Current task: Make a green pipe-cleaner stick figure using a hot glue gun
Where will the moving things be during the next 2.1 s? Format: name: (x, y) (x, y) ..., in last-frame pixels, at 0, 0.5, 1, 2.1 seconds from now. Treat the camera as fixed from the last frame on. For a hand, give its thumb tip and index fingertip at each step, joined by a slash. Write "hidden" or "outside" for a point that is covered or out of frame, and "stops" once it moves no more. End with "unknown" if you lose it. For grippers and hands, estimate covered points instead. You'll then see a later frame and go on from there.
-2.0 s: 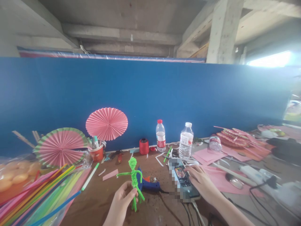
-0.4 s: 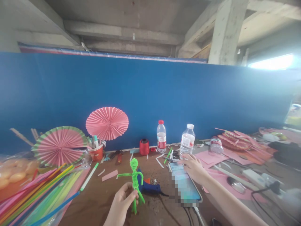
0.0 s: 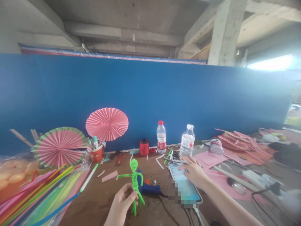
right hand: (187, 171)/(179, 170) (193, 179)/(186, 166) (191, 182)/(183, 177) (194, 182)/(185, 175)

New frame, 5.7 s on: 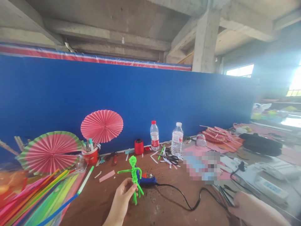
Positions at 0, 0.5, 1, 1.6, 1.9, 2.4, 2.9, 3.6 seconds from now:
left hand: (138, 184)/(137, 187) (138, 183)/(137, 186) (138, 183)/(137, 186) (133, 182)/(134, 179) (138, 186)/(140, 183) (138, 186)/(140, 182) (139, 187)/(140, 188) (139, 186)/(139, 181)

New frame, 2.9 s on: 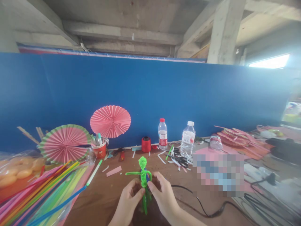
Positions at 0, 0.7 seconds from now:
left hand: (145, 187)/(146, 188) (144, 186)/(145, 180)
right hand: (149, 183)/(148, 180) (184, 164)/(176, 160)

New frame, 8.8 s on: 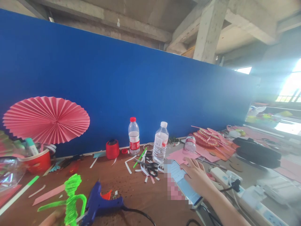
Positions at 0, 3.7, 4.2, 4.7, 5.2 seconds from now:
smartphone: (183, 183) (183, 183) (183, 183) (183, 185) (160, 206)
right hand: (189, 174)/(182, 169) (192, 168)/(190, 175) (192, 165)/(188, 164) (181, 184)/(179, 166) (158, 180)/(158, 167)

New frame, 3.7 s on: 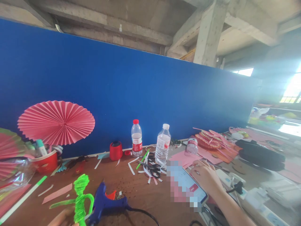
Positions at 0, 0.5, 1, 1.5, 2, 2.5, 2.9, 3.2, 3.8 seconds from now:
green pipe-cleaner stick figure: hidden hidden (77, 213) (74, 212) outside outside outside outside outside
smartphone: (187, 183) (187, 183) (185, 186) (164, 204) stops
right hand: (194, 170)/(193, 177) (194, 167)/(191, 166) (183, 185)/(182, 167) (162, 180)/(161, 168) outside outside outside outside outside

